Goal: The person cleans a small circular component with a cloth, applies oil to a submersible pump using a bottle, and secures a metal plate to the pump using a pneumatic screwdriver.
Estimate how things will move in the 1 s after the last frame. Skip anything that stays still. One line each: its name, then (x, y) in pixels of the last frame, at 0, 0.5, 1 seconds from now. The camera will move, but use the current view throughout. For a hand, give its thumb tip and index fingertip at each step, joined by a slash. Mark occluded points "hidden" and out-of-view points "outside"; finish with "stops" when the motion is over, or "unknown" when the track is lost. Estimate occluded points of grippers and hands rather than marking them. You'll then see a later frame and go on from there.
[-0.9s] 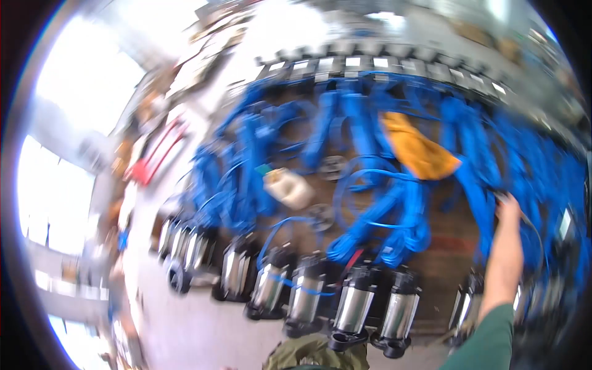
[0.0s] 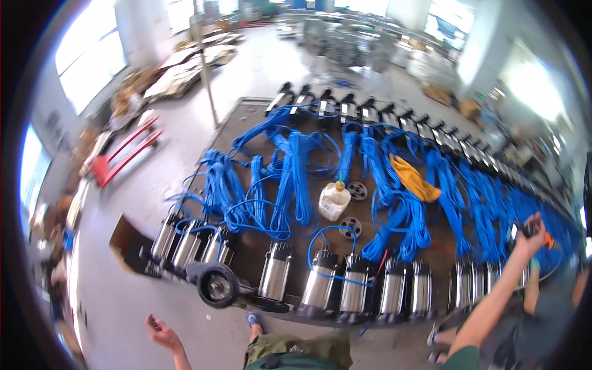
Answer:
orange pneumatic screwdriver with air hose: (534, 232) (263, 359) (203, 327)
left hand: (159, 320)/(155, 315) (195, 357)/(190, 312) (197, 340)/(197, 326)
right hand: (543, 217)/(543, 219) (238, 329)/(248, 321) (195, 302)/(206, 282)

